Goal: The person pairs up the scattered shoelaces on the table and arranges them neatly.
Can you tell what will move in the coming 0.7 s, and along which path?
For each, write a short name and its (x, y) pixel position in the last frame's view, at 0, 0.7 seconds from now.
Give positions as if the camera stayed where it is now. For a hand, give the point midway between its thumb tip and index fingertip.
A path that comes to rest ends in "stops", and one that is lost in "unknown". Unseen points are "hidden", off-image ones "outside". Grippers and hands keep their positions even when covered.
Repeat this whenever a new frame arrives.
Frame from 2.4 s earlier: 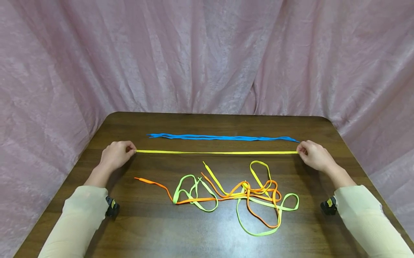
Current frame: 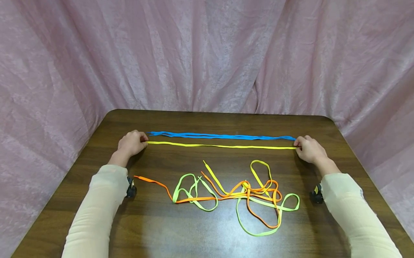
left hand: (146, 143) (156, 138)

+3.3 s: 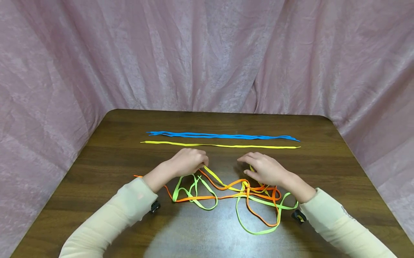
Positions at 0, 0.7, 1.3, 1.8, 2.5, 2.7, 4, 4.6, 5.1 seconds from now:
yellow shoelace: (246, 188) (219, 182) (216, 177) (223, 175) (224, 168) (224, 166) (217, 162) (214, 162) (212, 160)
left hand: (203, 165) (196, 164) (190, 166) (177, 164) (157, 158) (152, 157) (130, 156) (124, 156) (126, 155)
right hand: (239, 166) (216, 182) (216, 181) (225, 179) (239, 173) (244, 171) (273, 168) (287, 169) (296, 165)

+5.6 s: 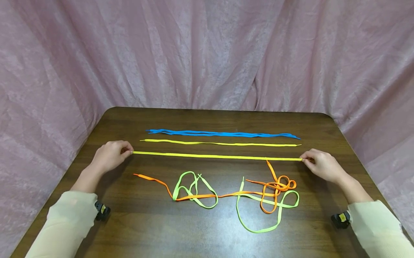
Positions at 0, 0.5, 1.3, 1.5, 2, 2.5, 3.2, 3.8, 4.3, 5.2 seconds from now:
yellow shoelace: (217, 156) (219, 153) (220, 147) stops
left hand: (131, 152) (136, 148) (138, 142) (140, 141) (141, 142) (142, 142) (140, 141) (152, 144) (163, 154) (144, 176)
right hand: (299, 160) (299, 155) (298, 147) (298, 147) (295, 146) (294, 147) (293, 147) (285, 154) (274, 161) (243, 173)

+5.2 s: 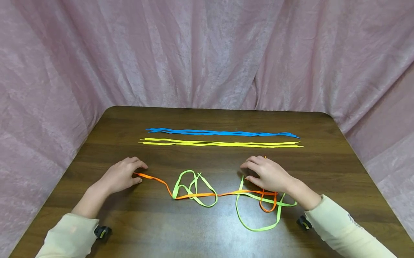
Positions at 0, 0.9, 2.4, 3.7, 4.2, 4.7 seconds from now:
orange shoelace: (209, 194) (208, 194) (199, 188) (194, 167) (193, 166) (189, 166)
left hand: (143, 174) (138, 178) (126, 168) (104, 165) (101, 166) (99, 167)
right hand: (242, 172) (209, 188) (209, 189) (247, 170) (265, 167) (275, 167)

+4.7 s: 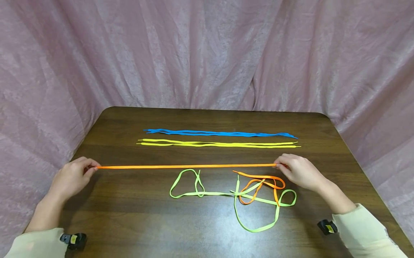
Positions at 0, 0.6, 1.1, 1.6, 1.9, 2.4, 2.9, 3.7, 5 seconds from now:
orange shoelace: (188, 166) (194, 165) (201, 165) (210, 162) (212, 160) (214, 156) (218, 155) stops
left hand: (96, 168) (99, 166) (107, 166) (119, 161) (124, 157) (129, 154) (134, 152) (138, 152) (161, 154)
right hand: (273, 167) (284, 165) (291, 163) (297, 161) (296, 159) (296, 156) (298, 155) (295, 157) (263, 164)

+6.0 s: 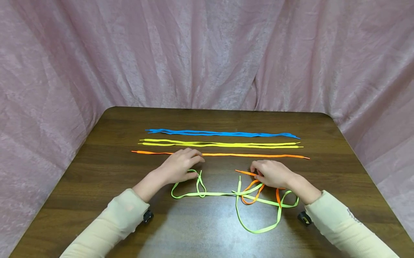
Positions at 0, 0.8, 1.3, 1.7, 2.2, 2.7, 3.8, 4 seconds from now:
orange shoelace: (263, 186) (267, 182) (268, 181) (268, 181) (267, 181) (265, 186) (218, 171) (211, 170)
left hand: (199, 168) (229, 182) (243, 198) (245, 187) (248, 185) (246, 183) (199, 172) (193, 172)
right hand: (252, 175) (265, 160) (270, 159) (269, 159) (269, 159) (272, 159) (285, 161) (287, 162)

